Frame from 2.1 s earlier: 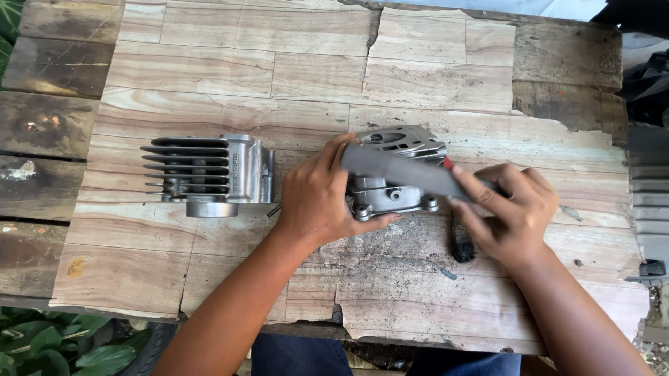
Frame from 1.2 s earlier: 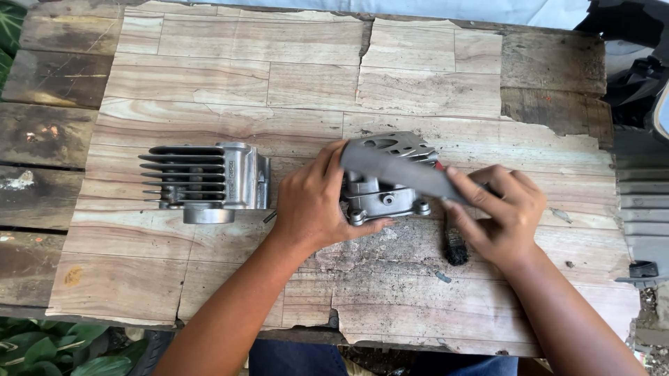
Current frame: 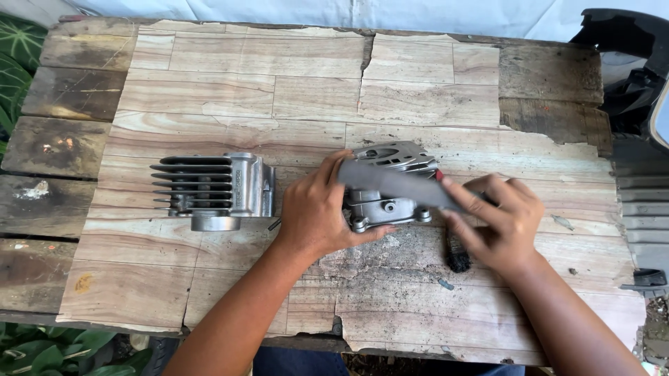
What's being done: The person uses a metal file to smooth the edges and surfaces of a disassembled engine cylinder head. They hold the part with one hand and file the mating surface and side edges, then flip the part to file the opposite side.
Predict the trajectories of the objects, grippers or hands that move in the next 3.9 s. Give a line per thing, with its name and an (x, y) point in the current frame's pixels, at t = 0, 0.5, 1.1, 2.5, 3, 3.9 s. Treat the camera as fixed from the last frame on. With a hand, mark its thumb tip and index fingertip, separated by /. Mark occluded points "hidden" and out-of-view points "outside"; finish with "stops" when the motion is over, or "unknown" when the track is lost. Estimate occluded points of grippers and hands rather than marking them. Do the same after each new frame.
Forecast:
flat metal file: (410, 188) (408, 188) (418, 177) (403, 192) (409, 183) (401, 194)
left hand: (393, 222)/(349, 151) (392, 222)/(348, 155) (384, 223)/(354, 156) stops
right hand: (440, 203)/(445, 180) (439, 205)/(444, 181) (455, 203)/(452, 174) (440, 213)/(436, 185) (445, 206)/(442, 178) (440, 213)/(435, 189)

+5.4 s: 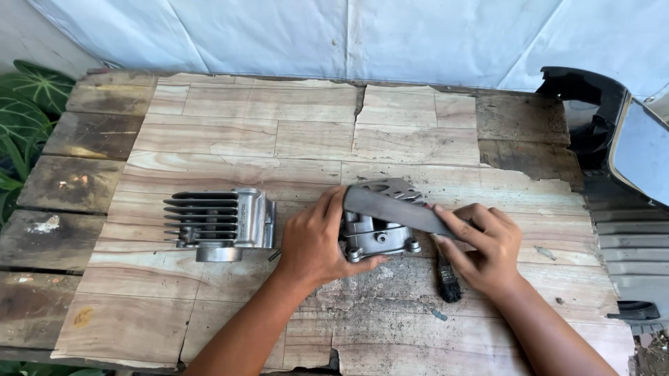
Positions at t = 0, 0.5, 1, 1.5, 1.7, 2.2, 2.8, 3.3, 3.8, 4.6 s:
flat metal file: (408, 214) (406, 211) (411, 203) (412, 201) (403, 213) (402, 214) (408, 210) (402, 216) (408, 209) (409, 216)

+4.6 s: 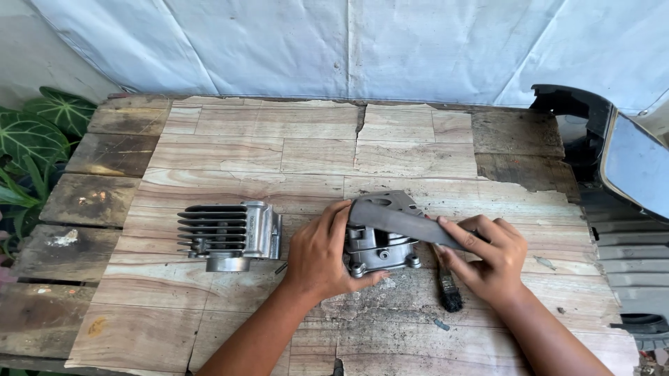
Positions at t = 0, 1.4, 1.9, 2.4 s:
flat metal file: (412, 227) (403, 231) (432, 192) (434, 196)
right hand: (440, 244)/(439, 220) (435, 246)/(432, 223) (449, 224)/(451, 196) (425, 246)/(448, 227)

